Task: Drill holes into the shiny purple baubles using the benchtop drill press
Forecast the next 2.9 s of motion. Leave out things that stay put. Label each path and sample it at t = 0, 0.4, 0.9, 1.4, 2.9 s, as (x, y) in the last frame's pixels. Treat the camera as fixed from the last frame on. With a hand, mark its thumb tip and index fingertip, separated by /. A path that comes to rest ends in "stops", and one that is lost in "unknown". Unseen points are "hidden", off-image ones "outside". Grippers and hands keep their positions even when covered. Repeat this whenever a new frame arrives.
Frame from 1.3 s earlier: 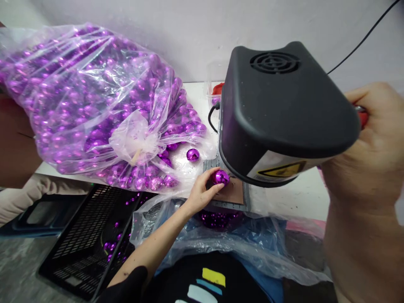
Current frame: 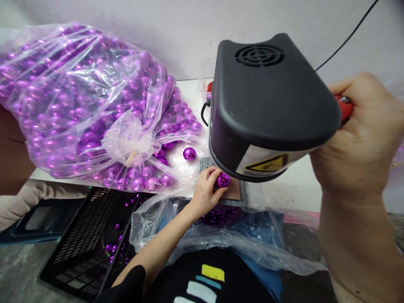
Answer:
drill press lever with red grip: (344, 109) (347, 108) (353, 122) hidden (339, 178)
right hand: (302, 96)/(300, 106) (307, 99)/(299, 106) (304, 113)/(305, 114) unknown

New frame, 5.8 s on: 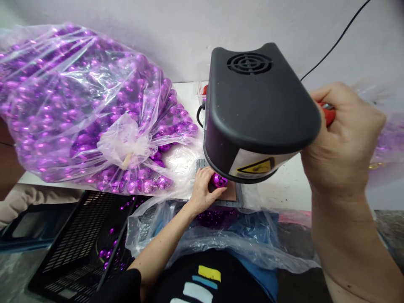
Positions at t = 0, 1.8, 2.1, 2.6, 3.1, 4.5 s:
drill press lever with red grip: (328, 114) (337, 124) (334, 121) (331, 116) (329, 116) (333, 113)
shiny purple bauble: (219, 180) (218, 180) (215, 219) hidden hidden hidden
shiny purple bauble: hidden hidden hidden hidden (187, 151) (203, 181)
left hand: (226, 187)/(221, 176) (226, 189)/(221, 174) (210, 233)/(226, 211) (179, 146)/(183, 135) (194, 154)/(191, 150) (198, 176)/(207, 172)
right hand: (297, 98)/(290, 115) (310, 119)/(297, 130) (298, 104)/(293, 118) (292, 111)/(291, 116) (292, 107)/(288, 118) (298, 98)/(288, 117)

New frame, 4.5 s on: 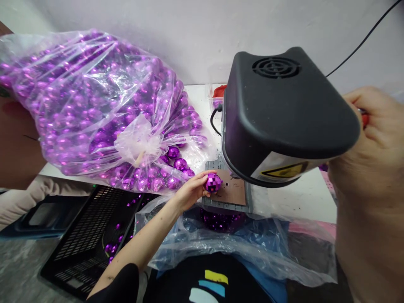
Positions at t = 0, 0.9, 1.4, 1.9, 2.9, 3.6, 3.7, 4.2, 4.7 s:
drill press lever with red grip: (364, 118) (363, 118) (360, 121) (327, 211) (276, 203) hidden hidden hidden (365, 116)
shiny purple bauble: (213, 183) (228, 179) (229, 183) (228, 185) (228, 183) (223, 213) (219, 222) hidden hidden
shiny purple bauble: (181, 165) (181, 165) (181, 165) (181, 165) (181, 165) (181, 165) (181, 165) (182, 166) (197, 167)
left hand: (209, 177)/(216, 174) (234, 187)/(229, 177) (235, 191)/(232, 177) (237, 192)/(233, 180) (238, 193)/(232, 176) (224, 221)/(231, 199) (215, 232)/(231, 209) (179, 167)/(185, 159) (190, 163)/(198, 155)
right hand: (326, 102)/(311, 122) (338, 103)/(310, 120) (322, 109)/(311, 123) (293, 196)/(296, 194) (269, 195)/(267, 197) unknown

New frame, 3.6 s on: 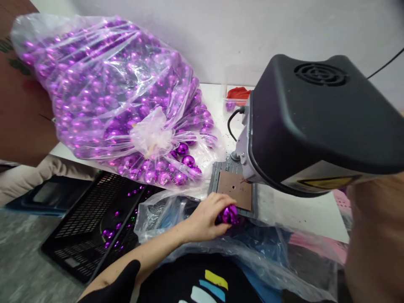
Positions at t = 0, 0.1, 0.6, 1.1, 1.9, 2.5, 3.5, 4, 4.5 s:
drill press lever with red grip: hidden hidden hidden outside outside outside outside outside (343, 229)
shiny purple bauble: (229, 215) (223, 223) hidden hidden hidden hidden hidden hidden hidden
shiny purple bauble: (188, 162) (188, 162) (189, 162) (208, 165) (221, 193) (231, 182) (237, 185) stops
left hand: (229, 223)/(238, 202) (217, 232)/(237, 212) (187, 164)/(193, 157) (203, 161)/(209, 153) (219, 191)/(223, 184) (235, 191)/(234, 176) (245, 195)/(242, 184) stops

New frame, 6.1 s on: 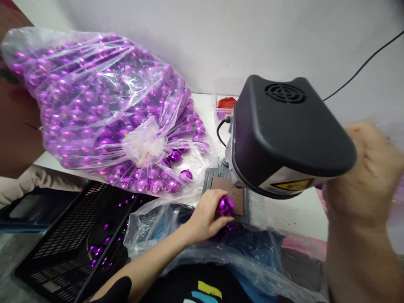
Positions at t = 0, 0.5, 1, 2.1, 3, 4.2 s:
drill press lever with red grip: hidden hidden hidden hidden (358, 144) (327, 221)
shiny purple bauble: hidden hidden (183, 161) (216, 187) (229, 192) (229, 190)
left hand: (231, 218)/(229, 193) (200, 180)/(197, 174) (184, 155)/(184, 152) (222, 193)/(218, 180) (233, 197)/(232, 185) (235, 197)/(232, 184)
right hand: (327, 126)/(311, 139) (322, 129)/(310, 140) (328, 127)/(311, 140) (340, 126)/(312, 140) (341, 127)/(312, 140) (292, 207)/(300, 203)

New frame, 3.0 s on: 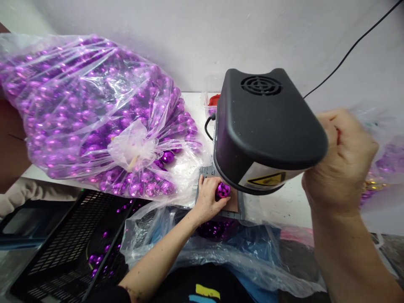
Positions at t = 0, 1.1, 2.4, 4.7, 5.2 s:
drill press lever with red grip: (337, 135) (314, 214) (285, 221) (335, 135) (336, 134)
right hand: (318, 118)/(295, 133) (280, 203)/(288, 197) (266, 209)/(261, 205) (303, 120)/(295, 129) (304, 120)/(296, 133)

